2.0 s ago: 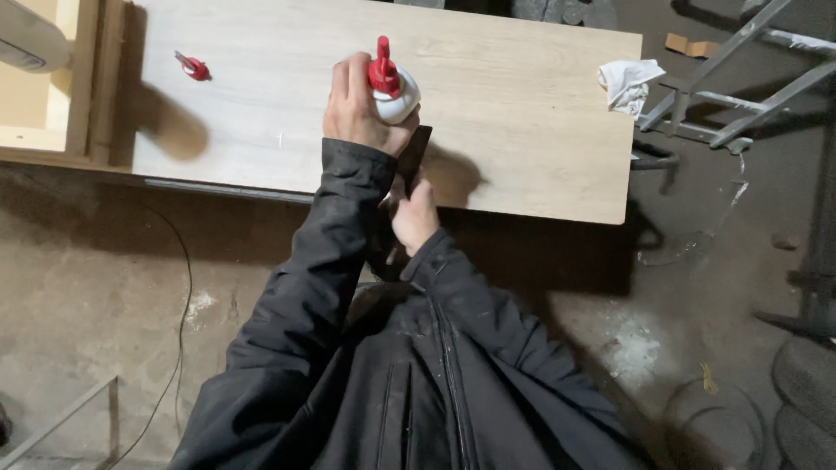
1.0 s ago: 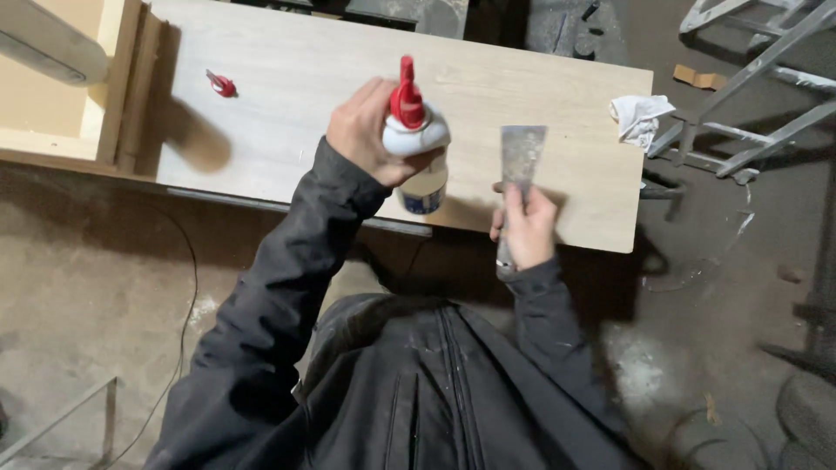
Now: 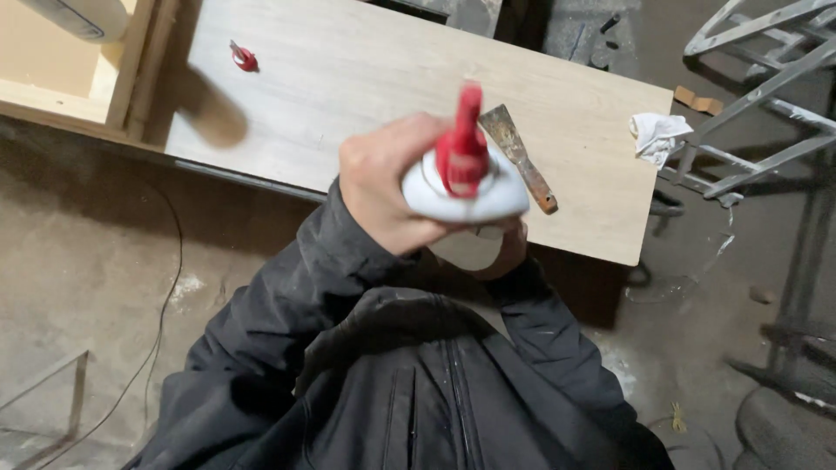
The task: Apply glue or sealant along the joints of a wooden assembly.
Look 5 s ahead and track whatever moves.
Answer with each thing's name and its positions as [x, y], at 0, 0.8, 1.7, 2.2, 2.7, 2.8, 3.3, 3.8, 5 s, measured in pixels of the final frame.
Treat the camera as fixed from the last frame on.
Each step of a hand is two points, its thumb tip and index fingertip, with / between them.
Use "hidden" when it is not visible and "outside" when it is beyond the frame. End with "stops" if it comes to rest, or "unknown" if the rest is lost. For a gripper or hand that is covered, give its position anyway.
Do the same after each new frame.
cut-open glue bottle with red nozzle: [466, 196] [444, 171] [423, 203] [356, 255] [189, 277] [171, 285] [151, 284] [118, 219] [110, 112]
tall uncapped white glue bottle: [76, 16] [76, 16] [76, 16] [76, 16] [76, 16] [76, 16] [76, 16] [76, 16] outside
left hand: [492, 208]/[478, 140] [472, 151]/[454, 89] [407, 156]/[433, 146] [292, 242]/[380, 204] [156, 258]/[220, 224] [136, 261]/[199, 226] [156, 251]/[185, 204] [111, 172]/[158, 157] outside
right hand: [430, 233]/[455, 161] [432, 271]/[466, 196] [425, 257]/[486, 208] [375, 264]/[392, 225] [225, 364]/[183, 248] [185, 369]/[172, 228] [106, 370]/[101, 237] [98, 276]/[165, 158] [55, 146]/[178, 88]

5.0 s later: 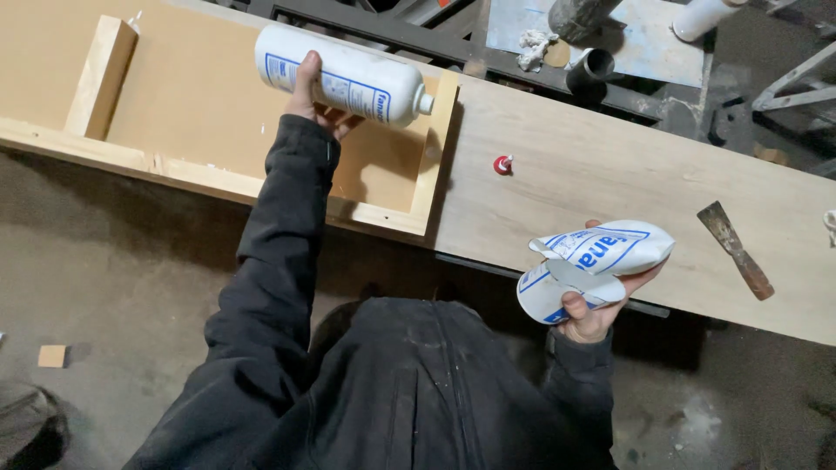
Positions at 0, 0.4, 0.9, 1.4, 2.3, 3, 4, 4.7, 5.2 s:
cut-open glue bottle with red nozzle: [596, 258] [586, 230] [590, 233] [602, 234] [695, 308] [711, 298] [601, 247] [504, 188] [435, 288]
tall uncapped white glue bottle: [342, 78] [340, 77] [344, 75] [318, 68] [624, 166] [626, 146] [664, 154] stops
crumpled white rag: [831, 227] [831, 227] [831, 227] [831, 227] [831, 227] [831, 227] [831, 227] outside [752, 253]
left hand: [318, 63]/[328, 68] [297, 60]/[328, 67] [311, 54]/[335, 59] [306, 52]/[294, 61] [600, 126]/[612, 148] [583, 134]/[601, 153] [570, 310]/[554, 218] [511, 281]/[481, 241] [489, 340]/[402, 353]
right hand: [569, 292]/[667, 244] [547, 253]/[657, 219] [549, 253]/[655, 222] [560, 255]/[662, 223] [660, 317]/[770, 324] [668, 308]/[792, 309] [583, 314]/[644, 243] [825, 254]/outside unknown

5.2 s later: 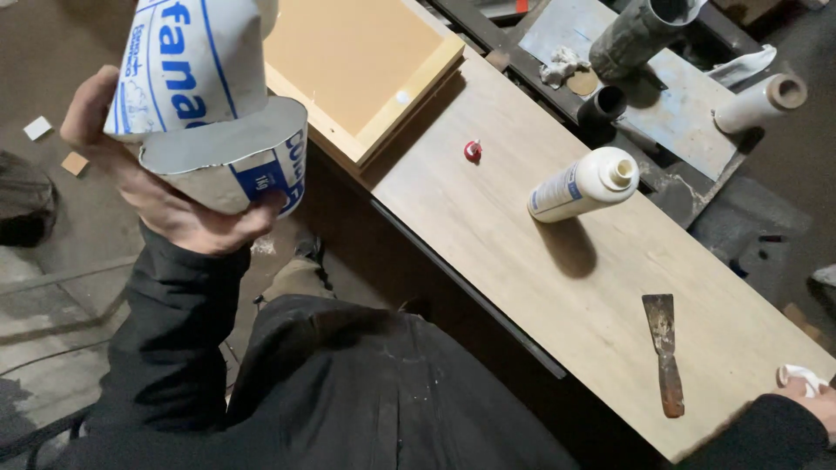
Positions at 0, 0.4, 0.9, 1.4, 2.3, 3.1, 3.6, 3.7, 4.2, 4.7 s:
cut-open glue bottle with red nozzle: [209, 91] [119, 1] outside outside outside outside outside outside outside outside
crumpled white rag: [699, 352] [575, 314] [395, 96] [446, 50] [451, 51] [450, 68] [423, 77] [424, 82] [449, 65] [490, 108]
left hand: [280, 203]/[114, 99] [205, 129]/[36, 27] [121, 70]/outside [123, 62]/outside [133, 56]/outside [142, 59]/outside [151, 77]/outside [147, 72]/outside [144, 64]/outside [189, 77]/outside

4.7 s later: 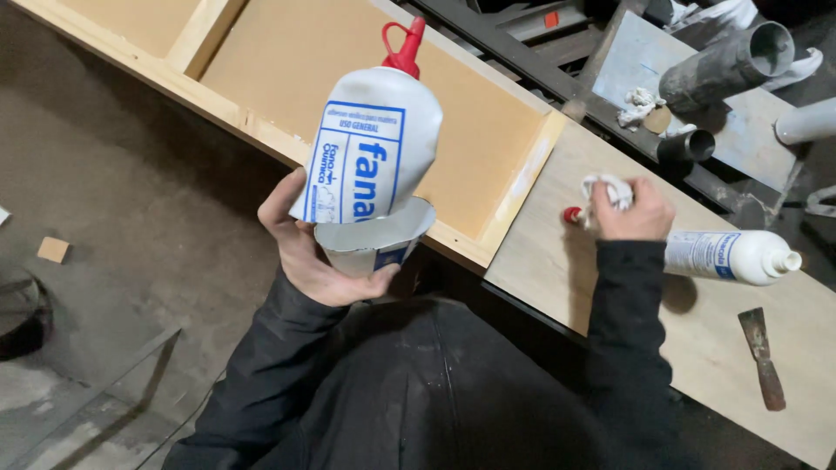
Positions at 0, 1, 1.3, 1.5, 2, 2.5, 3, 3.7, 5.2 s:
cut-open glue bottle with red nozzle: [370, 167] [291, 207] [218, 209] [188, 206] [198, 212] [408, 208] [485, 271] [547, 311] [449, 214]
crumpled white rag: [606, 196] [552, 252] [474, 203] [497, 164] [586, 134] [610, 74] stops
left hand: [393, 270]/[302, 184] [314, 312]/[215, 222] [268, 310]/[139, 233] [244, 307]/[108, 231] [249, 306]/[125, 229] [386, 311]/[335, 195] [422, 353]/[430, 202] [444, 339]/[451, 264] [382, 278]/[429, 213]
right hand: [598, 183]/[618, 189] [556, 247]/[560, 245] [465, 209]/[485, 208] [475, 168]/[495, 174] [579, 124]/[599, 129] [499, 244]/[539, 159] [529, 315]/[543, 163] [588, 399]/[615, 240] [416, 287]/[455, 222]

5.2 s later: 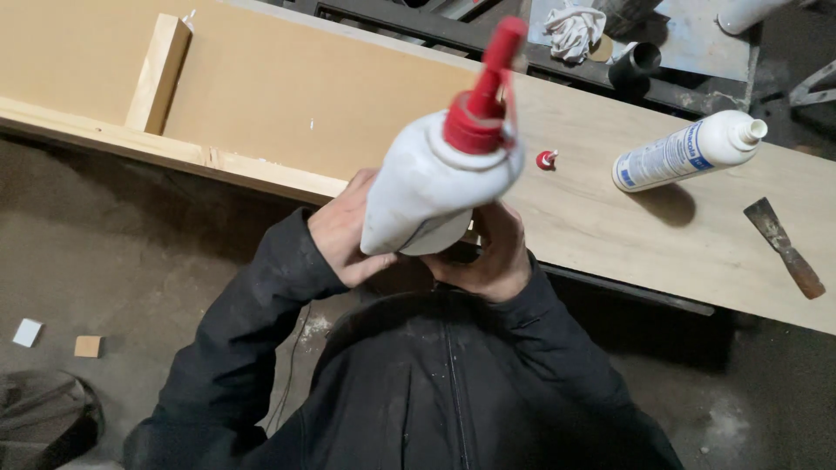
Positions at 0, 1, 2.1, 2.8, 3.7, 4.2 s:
cut-open glue bottle with red nozzle: [438, 183] [457, 152] [517, 51] [510, 55] stops
left hand: [393, 259]/[416, 183] [404, 217]/[425, 162] [460, 90]/[474, 54] [444, 86]/[468, 51] stops
right hand: [426, 259]/[445, 190] [455, 157]/[511, 68] [576, 28]/[559, 21] [575, 44]/[556, 36] [575, 52]/[558, 38] [572, 57]/[556, 43]

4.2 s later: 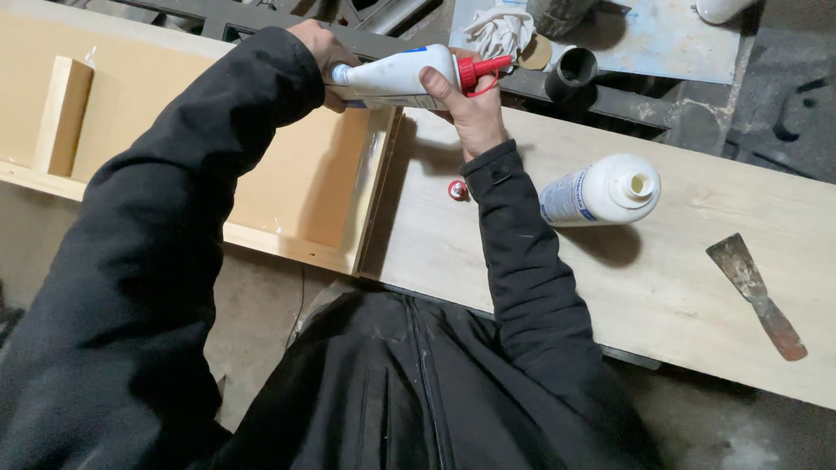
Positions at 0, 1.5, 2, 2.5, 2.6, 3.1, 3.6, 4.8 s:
cut-open glue bottle with red nozzle: [393, 78] [357, 129] [340, 171] [328, 193] [329, 193] [304, 200] [275, 200] [182, 186]
left hand: [333, 110]/[360, 70] [321, 179]/[335, 141] [300, 205]/[323, 171] [286, 218]/[312, 192] [283, 221]/[308, 196] [258, 225]/[283, 200] [225, 219]/[248, 199] [142, 215]/[165, 190]
right hand: [430, 80]/[440, 52] [374, 120]/[389, 88] [346, 172]/[370, 138] [338, 198]/[368, 161] [336, 198]/[365, 162] [319, 207]/[349, 170] [285, 206]/[320, 168] [190, 188]/[219, 156]

